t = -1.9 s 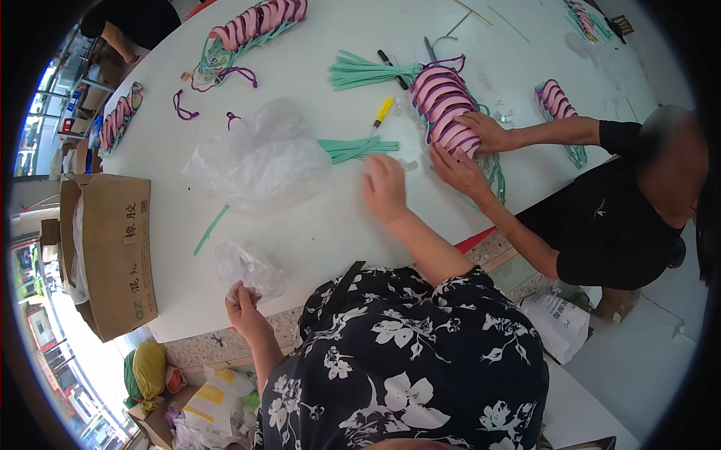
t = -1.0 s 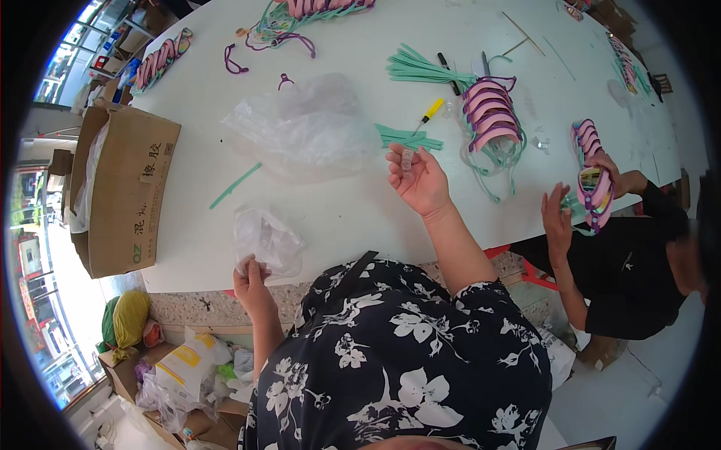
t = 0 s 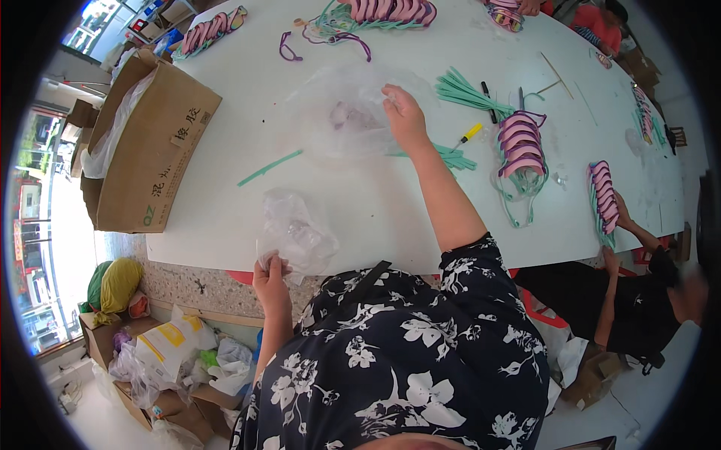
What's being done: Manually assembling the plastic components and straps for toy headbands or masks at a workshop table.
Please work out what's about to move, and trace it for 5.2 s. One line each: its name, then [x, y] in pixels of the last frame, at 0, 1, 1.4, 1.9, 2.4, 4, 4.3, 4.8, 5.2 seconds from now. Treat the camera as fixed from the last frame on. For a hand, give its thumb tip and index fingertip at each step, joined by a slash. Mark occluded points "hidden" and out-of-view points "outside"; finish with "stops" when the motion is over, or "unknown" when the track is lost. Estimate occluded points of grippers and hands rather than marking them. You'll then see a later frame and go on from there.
small clear plastic bag: [296, 234] [301, 230] [314, 226] [301, 226] [300, 227] outside hidden hidden hidden
large translucent plastic bag: [358, 110] [364, 127] [364, 127] [364, 127] [364, 127] [364, 127] hidden hidden hidden
left hand: [274, 257]/[275, 252] [260, 240]/[272, 234] [272, 243]/[282, 237] [278, 233]/[287, 228] [284, 236]/[291, 232] unknown
right hand: [388, 101]/[388, 90] [314, 229]/[308, 213] [396, 219]/[394, 213] [476, 149]/[482, 143] [475, 138]/[480, 141] [390, 360]/[385, 358] [392, 400]/[385, 396] [343, 389]/[337, 383] [312, 377]/[307, 371]

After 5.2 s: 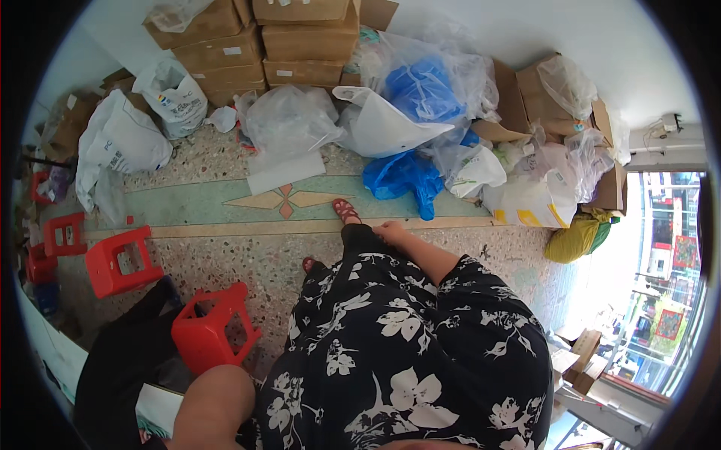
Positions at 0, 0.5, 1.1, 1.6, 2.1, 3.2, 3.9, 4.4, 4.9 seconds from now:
right hand: [370, 229]/[377, 234] [388, 198]/[394, 203] [398, 198]/[405, 205] [434, 220]/[440, 223] [474, 187]/[469, 190] [480, 142]/[478, 144] [542, 172]/[538, 175] [468, 158]/[463, 162] [461, 149]/[461, 153]

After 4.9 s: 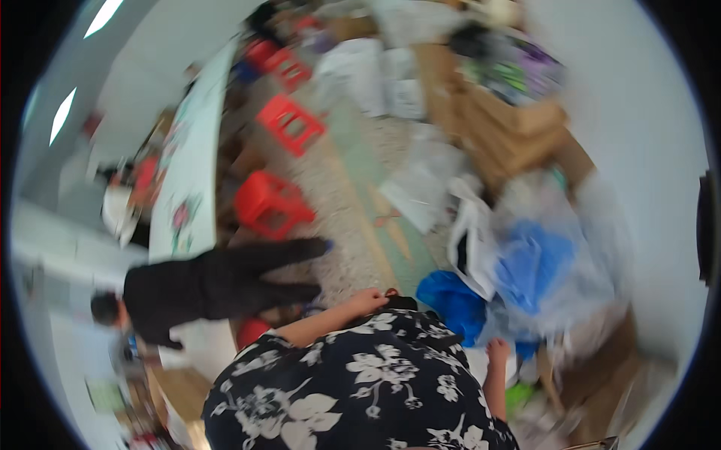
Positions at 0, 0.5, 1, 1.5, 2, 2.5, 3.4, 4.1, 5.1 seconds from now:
left hand: [386, 301]/[379, 305] [334, 298]/[337, 302] [339, 305]/[340, 310] [289, 312]/[290, 315] [251, 338]/[240, 343] [259, 342]/[241, 345] [283, 240]/[285, 247] [218, 198]/[214, 200] [211, 191]/[207, 193]
right hand: [491, 338]/[488, 340] [432, 254]/[433, 257] [396, 229]/[403, 230] [389, 203]/[393, 207] [344, 236]/[347, 235] [334, 234]/[338, 232] [349, 151]/[351, 151] [267, 156]/[268, 156] [197, 192]/[194, 193]

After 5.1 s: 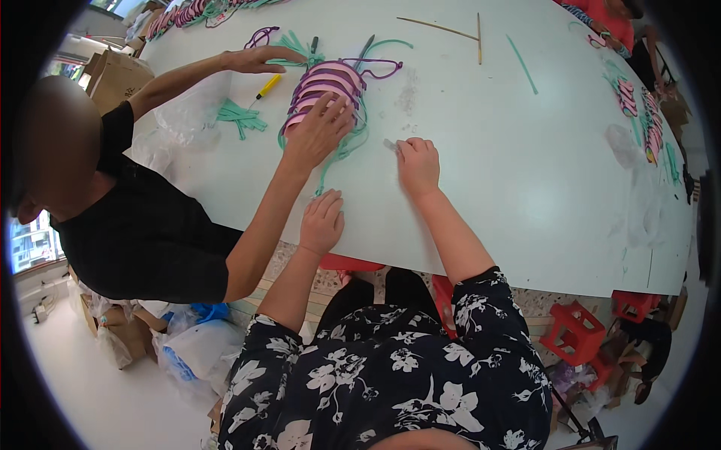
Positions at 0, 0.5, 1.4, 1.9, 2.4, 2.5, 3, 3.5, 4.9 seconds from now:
clear plastic clip piece: [392, 145] [391, 170] [385, 206] [393, 194] [393, 202] [391, 198] [386, 190] stops
bunch of tiny clear plastic bits: [407, 103] [407, 103] [407, 103] [407, 103] [407, 103] [407, 103] [410, 127] [417, 130] [412, 148]
left hand: [339, 213]/[341, 201] [343, 209]/[343, 195] [344, 207]/[341, 190] [330, 214]/[327, 200] [332, 213]/[330, 200] [332, 214]/[329, 201] [332, 214]/[329, 199] [336, 215]/[331, 200] [187, 160]/[177, 154]
right hand: [399, 152]/[401, 142] [407, 173]/[400, 174] [403, 198]/[385, 203] [401, 199]/[395, 194] [388, 205]/[392, 200] [386, 200]/[392, 193] [404, 90]/[407, 80] [443, 62]/[446, 53] [399, 149]/[397, 134]

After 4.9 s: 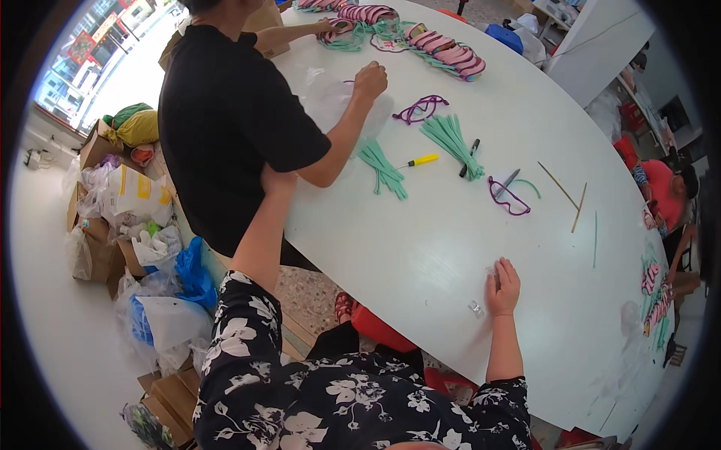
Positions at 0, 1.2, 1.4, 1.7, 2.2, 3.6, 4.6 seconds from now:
small clear plastic bag: hidden [253, 133] [255, 142] [284, 167] [289, 186] stops
large translucent plastic bag: [344, 108] [344, 108] [344, 108] [344, 108] [347, 104] [537, 194] [562, 275]
bunch of tiny clear plastic bits: [492, 273] [497, 272] [495, 273] [492, 272] [493, 274] [515, 277] [518, 291]
left hand: [289, 163]/[281, 150] [277, 157]/[273, 156] [283, 169]/[280, 166] [315, 210]/[307, 202] [359, 119]/[312, 111] [625, 112]/[621, 127] [461, 329]/[476, 316]

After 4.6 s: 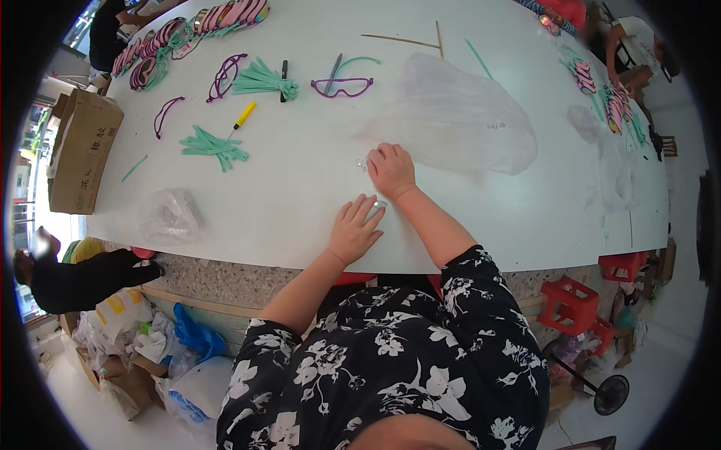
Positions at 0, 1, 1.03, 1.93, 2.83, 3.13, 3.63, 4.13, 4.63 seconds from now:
large translucent plastic bag: [460, 118] [460, 118] [460, 118] [460, 118] [460, 118] [460, 118] [460, 118] [455, 116] [444, 120]
clear plastic clip piece: [376, 207] [358, 217] [358, 217] [361, 217] [361, 217] [362, 216] [360, 217] [362, 214] [357, 210]
bunch of tiny clear plastic bits: [364, 164] [362, 172] [362, 172] [362, 172] [362, 172] [374, 174] hidden hidden hidden
left hand: [379, 232]/[382, 211] [359, 236]/[364, 219] [358, 236]/[364, 219] [359, 235]/[365, 221] [359, 236]/[364, 221] [359, 235]/[366, 221] [358, 235]/[365, 221] [360, 234]/[366, 219] [351, 228]/[351, 217]
right hand: [371, 162]/[374, 158] [380, 138]/[382, 136] [385, 130]/[386, 129] [351, 171]/[355, 153] [419, 147]/[415, 154] [398, 168]/[399, 178] [359, 171]/[367, 171] [452, 114]/[452, 108] [368, 218]/[362, 206]

